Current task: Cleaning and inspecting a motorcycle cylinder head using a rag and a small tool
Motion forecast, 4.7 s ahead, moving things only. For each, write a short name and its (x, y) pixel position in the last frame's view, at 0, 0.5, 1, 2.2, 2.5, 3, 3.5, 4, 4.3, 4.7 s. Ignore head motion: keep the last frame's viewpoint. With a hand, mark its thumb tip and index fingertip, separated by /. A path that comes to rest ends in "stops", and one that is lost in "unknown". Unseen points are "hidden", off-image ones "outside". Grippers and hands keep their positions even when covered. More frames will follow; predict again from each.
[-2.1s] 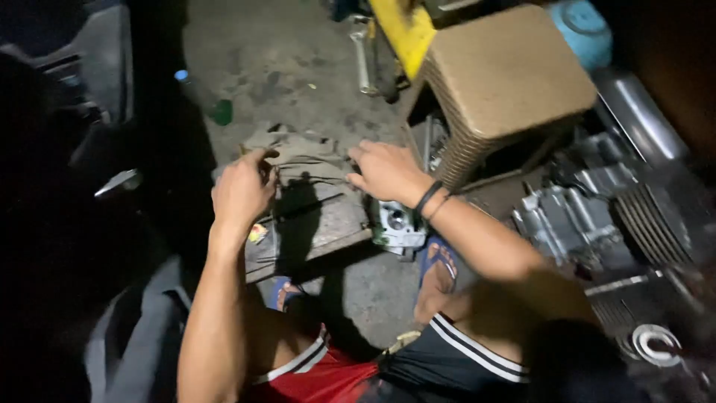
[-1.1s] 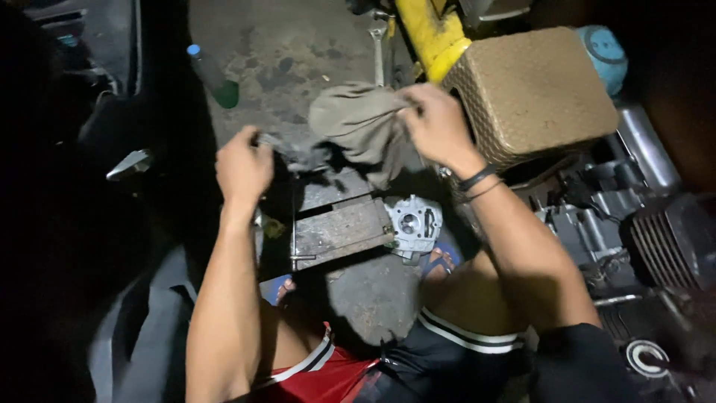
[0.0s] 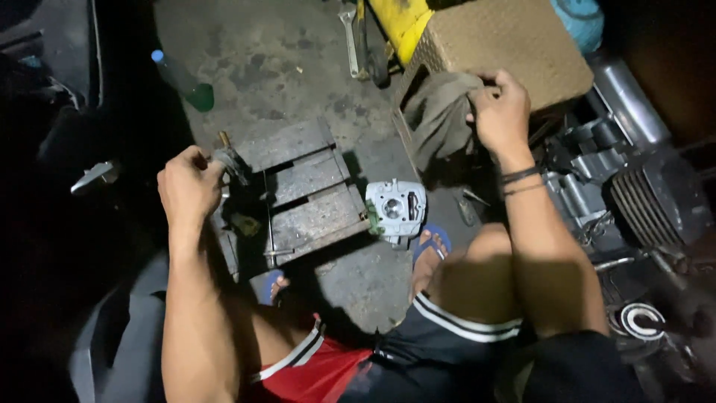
large olive-grey rag: (444, 116) (528, 136) (533, 171) hidden hidden hidden hidden hidden hidden (482, 181)
small dirty grey rag: (229, 167) (302, 150) (455, 180) (348, 210) (328, 204) (325, 170) (381, 148) (369, 120) (357, 124) (355, 147)
left hand: (215, 164)/(209, 166) (291, 153)/(297, 117) (438, 169)/(449, 160) (336, 185)/(326, 201) (306, 190)/(301, 175) (274, 205)/(271, 202) (250, 211)/(244, 201) (234, 198)/(229, 189) (242, 171)/(247, 174) (253, 164)/(257, 172)
right hand: (477, 95)/(473, 82) (593, 108)/(598, 89) (571, 161)/(582, 152) (373, 190)/(373, 158) (334, 190)/(342, 191) (349, 117)/(350, 125) (364, 102)/(362, 112) (368, 123)/(358, 109) (355, 137)/(352, 123) (346, 153)/(345, 138)

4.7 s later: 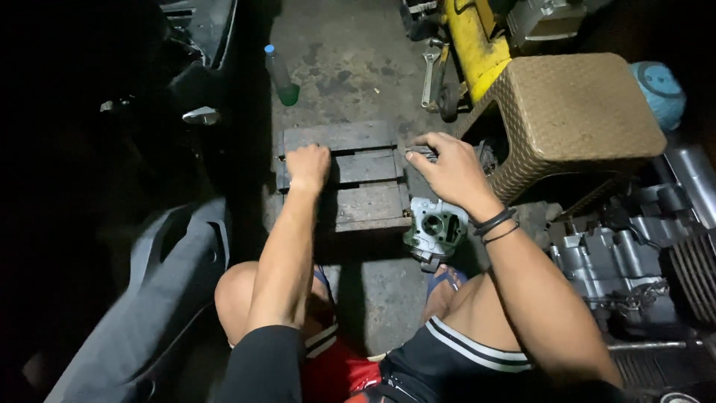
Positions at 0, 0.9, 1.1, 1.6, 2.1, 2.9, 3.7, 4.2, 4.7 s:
small dirty grey rag: (422, 152) (412, 156) (406, 156) hidden hidden hidden hidden hidden hidden
small bent metal tool: hidden hidden (374, 135) (404, 143) (399, 145) (380, 145) (376, 138) (379, 151) (386, 151)
small yellow and white tube: (303, 195) (303, 195) (303, 195) (303, 195) (303, 195) (302, 192) (319, 151) (309, 174) (311, 168)
left hand: (318, 156)/(318, 165) (324, 123)/(314, 115) (353, 117)/(352, 112) (383, 163)/(389, 149) (481, 215)/(481, 210) (299, 168)/(298, 171) (324, 161)/(323, 151) (295, 181)/(293, 176) (307, 172)/(294, 160)
right hand: (413, 155)/(414, 144) (404, 158)/(409, 148) (393, 159)/(400, 146) (418, 159)/(426, 175) (410, 159)/(418, 159) (396, 157)/(404, 154) (392, 147)/(399, 150) (393, 158)/(397, 160) (408, 161)/(422, 170)

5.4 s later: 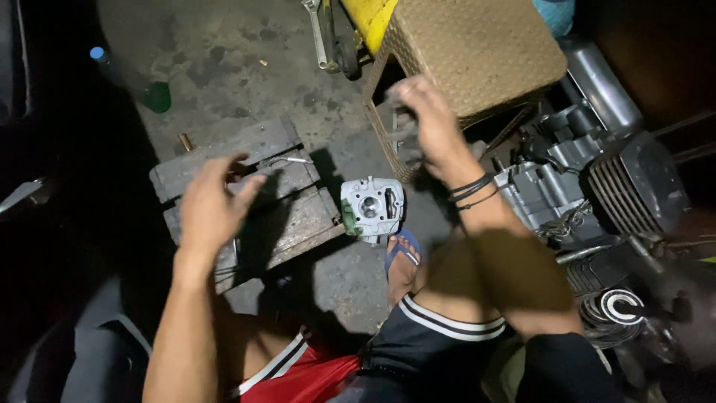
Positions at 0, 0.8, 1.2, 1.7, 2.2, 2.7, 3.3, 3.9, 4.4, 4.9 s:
small dirty grey rag: (404, 129) (288, 182) (331, 202) (281, 159) (269, 158) (299, 163) (277, 177) (292, 185) (291, 176) (199, 193)
left hand: (261, 184)/(244, 157) (292, 186)/(288, 173) (335, 214)/(337, 201) (268, 175)/(264, 163) (272, 178)/(266, 166) (289, 183)/(286, 173) (277, 179)/(269, 176) (265, 175)/(276, 178) (255, 162)/(268, 169) (170, 217)/(182, 222)
right hand: (405, 92)/(394, 98) (286, 149)/(272, 149) (338, 106)/(292, 101) (348, 109)/(301, 95) (343, 110)/(302, 95) (330, 124)/(288, 105) (376, 96)/(301, 90) (312, 170)/(302, 158) (309, 142)/(301, 131) (214, 161)/(200, 155)

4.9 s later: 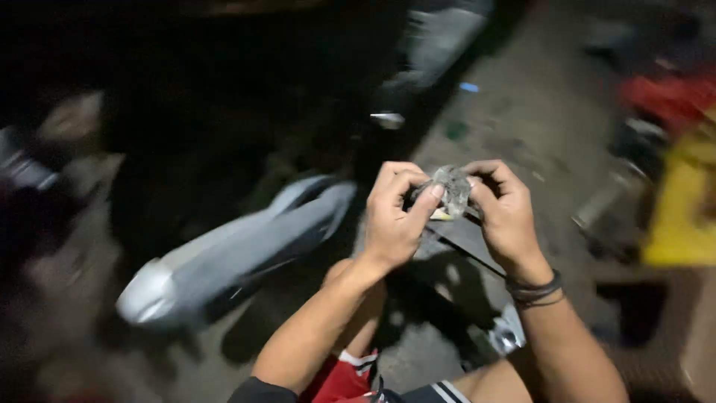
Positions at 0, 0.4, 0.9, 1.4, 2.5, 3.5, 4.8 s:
small dirty grey rag: (449, 190) (284, 242) (169, 335) (103, 343) (137, 189) (217, 161) (439, 203)
left hand: (439, 188)/(434, 195) (278, 239)/(273, 233) (117, 341)/(145, 344) (102, 379)/(76, 349) (83, 213)/(73, 203) (183, 154)/(183, 142) (331, 122)/(395, 130)
right hand: (467, 182)/(462, 172) (391, 194)/(380, 177) (271, 241)/(256, 227) (198, 326)/(157, 298) (181, 146)/(175, 135) (266, 160)/(271, 152) (464, 204)/(481, 196)

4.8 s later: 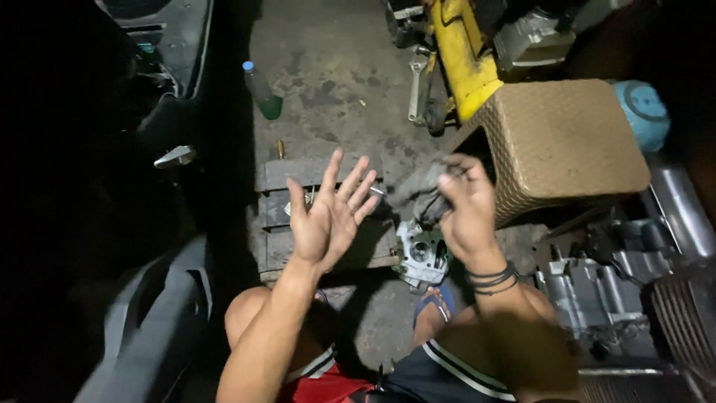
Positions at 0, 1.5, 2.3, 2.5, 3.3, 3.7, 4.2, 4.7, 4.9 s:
small dirty grey rag: (421, 188) (348, 206) (348, 243) (367, 213) (376, 217) (385, 210) (412, 232) (513, 220) (502, 220)
left hand: (284, 179)/(342, 147) (267, 211)/(307, 164) (229, 213)/(266, 153) (237, 223)/(269, 157) (306, 206)/(321, 167) (361, 211)/(358, 206) (396, 230)/(396, 220) (378, 243)/(369, 246) (368, 258)/(376, 236)
right hand: (444, 177)/(452, 161) (361, 192)/(339, 177) (359, 226)/(341, 209) (363, 206)/(354, 186) (385, 199)/(382, 169) (413, 195)/(409, 172) (428, 231)/(432, 229) (518, 208)/(525, 201) (505, 209)/(509, 203)

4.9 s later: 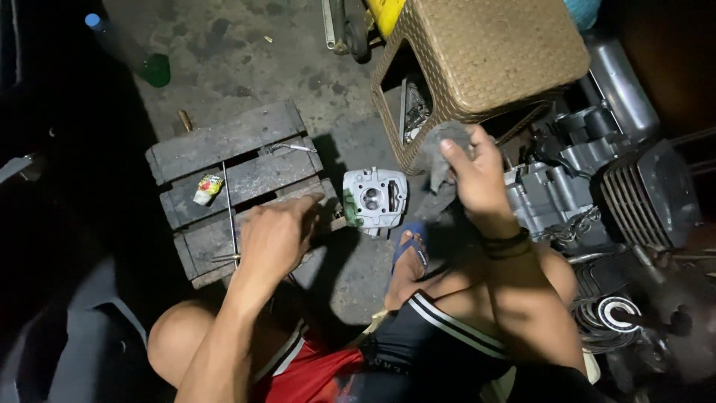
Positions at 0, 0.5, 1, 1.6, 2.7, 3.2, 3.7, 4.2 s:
small dirty grey rag: (443, 154) (415, 168) (423, 177) hidden hidden hidden hidden hidden
silver motorcycle cylinder head: (375, 199) (375, 199) (375, 199) (375, 199) (417, 234) (283, 219) (264, 208) (259, 202)
left hand: (310, 229)/(314, 203) (388, 252)/(383, 237) (352, 230)/(339, 245) (345, 228)/(343, 235) (372, 263)/(366, 256) (249, 238)/(259, 258) (243, 231)/(252, 256) (244, 229)/(249, 248)
right hand: (444, 141)/(447, 133) (412, 169)/(421, 156) (408, 173)/(422, 194) (396, 181)/(410, 193) (449, 144)/(443, 157) (361, 131)/(358, 145) (341, 140)/(339, 156) (337, 140)/(336, 159)

